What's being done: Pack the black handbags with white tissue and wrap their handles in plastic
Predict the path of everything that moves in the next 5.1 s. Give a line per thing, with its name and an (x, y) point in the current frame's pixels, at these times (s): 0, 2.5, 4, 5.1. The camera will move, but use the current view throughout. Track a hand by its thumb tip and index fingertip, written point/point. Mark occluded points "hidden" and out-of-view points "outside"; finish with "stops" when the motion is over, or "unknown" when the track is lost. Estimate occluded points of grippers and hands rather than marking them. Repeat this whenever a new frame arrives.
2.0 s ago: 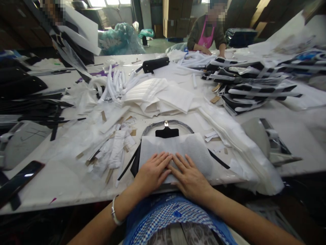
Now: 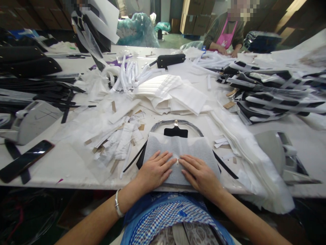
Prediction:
thin white wrapping sheet: (179, 157) (191, 146) (178, 125) (180, 128)
left hand: (171, 170)/(177, 160) (168, 167)/(177, 160) (169, 142)/(167, 140) (174, 143)/(175, 145)
right hand: (185, 170)/(178, 161) (185, 171)/(181, 154) (190, 143)/(189, 143) (187, 145)/(181, 144)

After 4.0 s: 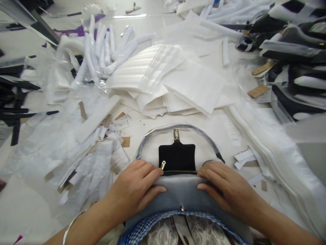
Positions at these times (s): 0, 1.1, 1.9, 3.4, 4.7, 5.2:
black handbag: (179, 182) (178, 180) (178, 186) (179, 192) (176, 189) (177, 184)
thin white wrapping sheet: (179, 194) (184, 194) outside hidden hidden hidden
left hand: (165, 188)/(162, 175) (173, 182)/(175, 178) (180, 231)/(182, 194) (178, 243)/(173, 205) outside outside
right hand: (201, 183)/(198, 179) (194, 182)/(184, 174) (192, 204)/(186, 178) (187, 230)/(180, 226) (181, 206)/(180, 209) (195, 223)/(187, 202)

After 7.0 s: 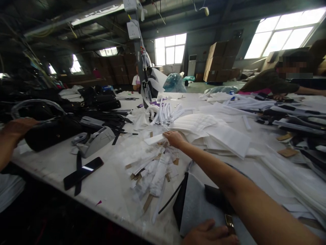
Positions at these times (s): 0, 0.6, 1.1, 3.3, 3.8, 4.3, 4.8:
black handbag: (222, 203) (222, 203) (222, 203) (222, 203) (222, 203) (231, 221) (235, 219)
thin white wrapping sheet: (204, 211) (204, 211) (204, 211) (204, 211) (204, 211) (195, 217) (212, 207)
white rectangular foam pad: (157, 139) (227, 215) (241, 235) (229, 220) (247, 240) (249, 244) outside
white foam sheet: hidden hidden hidden (216, 135) (201, 136) outside outside
right hand: (164, 141)/(163, 136) (261, 235)/(235, 214) outside/(231, 233) (243, 152)/(239, 148) (225, 154)/(222, 146) outside outside

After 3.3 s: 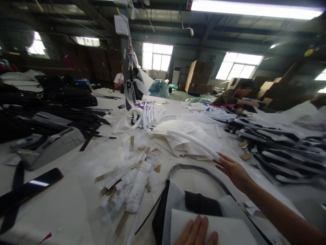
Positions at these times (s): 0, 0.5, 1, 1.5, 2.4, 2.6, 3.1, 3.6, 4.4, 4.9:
black handbag: (203, 210) (203, 210) (208, 227) (211, 225) (211, 221) (211, 221) (211, 221) (209, 222) (209, 222) (207, 219)
thin white wrapping sheet: (177, 200) (177, 200) (166, 218) (184, 206) (185, 204) (185, 204) (185, 204) (185, 204) (182, 201) (181, 197)
white rectangular foam pad: (209, 229) (214, 235) (211, 234) (218, 238) (211, 237) (211, 233) (210, 235) (209, 236) (205, 230) (204, 228)
white foam sheet: (196, 142) (183, 142) outside outside outside outside outside outside outside outside
left hand: outside/(215, 235) outside/(222, 242) outside/(219, 239) outside/(224, 241) outside outside outside outside outside/(233, 235) outside/(233, 236)
right hand: (218, 158)/(214, 153) (203, 159)/(201, 151) outside outside outside outside outside outside outside outside

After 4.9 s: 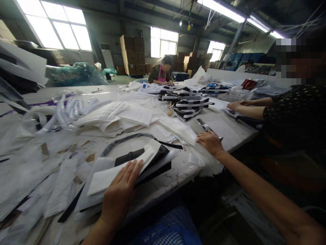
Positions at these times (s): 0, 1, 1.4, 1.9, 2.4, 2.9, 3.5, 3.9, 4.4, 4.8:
black handbag: (130, 165) (126, 158) (123, 157) (124, 157) (129, 161) (128, 165) stops
thin white wrapping sheet: (103, 165) (98, 164) (96, 163) (98, 163) (105, 163) stops
white rectangular foam pad: (122, 171) (113, 168) (110, 168) (112, 167) (128, 168) stops
white foam sheet: (158, 165) (148, 153) (144, 152) (148, 153) (157, 171) (158, 178) hidden hidden hidden hidden
long white tissue strip: (196, 142) (183, 137) (177, 147) (160, 184) (161, 187) (161, 190) (137, 133) (136, 145) (140, 165) (148, 167)
left hand: (129, 183)/(141, 162) (125, 172)/(128, 153) (124, 171)/(125, 152) (126, 171)/(128, 153) (137, 175)/(145, 164) (141, 182)/(149, 170) (141, 181)/(148, 169) (139, 181)/(148, 169) (140, 182)/(143, 170) (143, 184)/(147, 171)
right hand: (198, 139)/(196, 140) (182, 138)/(179, 138) (165, 159)/(162, 159) (147, 169)/(147, 161) unknown

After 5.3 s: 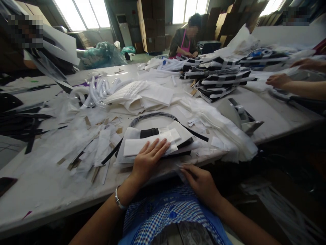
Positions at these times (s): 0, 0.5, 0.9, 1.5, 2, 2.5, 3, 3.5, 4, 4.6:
long white tissue strip: (179, 170) (181, 182) (177, 174) (177, 178) (181, 170) (177, 143) (181, 153) (179, 185) (184, 174) (173, 140)
left hand: (163, 156)/(168, 144) (163, 156)/(171, 147) (163, 156)/(172, 146) (164, 156)/(171, 147) (166, 160)/(174, 151) (163, 159)/(170, 151) (163, 160)/(172, 153) (164, 161)/(173, 155) (164, 161)/(173, 155) (163, 159)/(169, 155)
right hand: (183, 171)/(180, 168) (189, 182)/(179, 172) (189, 173)/(182, 173) (187, 189)/(180, 186) (189, 161)/(177, 160) (185, 141)/(173, 139) (184, 150)/(175, 147) (191, 195)/(180, 194) (194, 171)/(178, 172) (168, 135)/(168, 136)

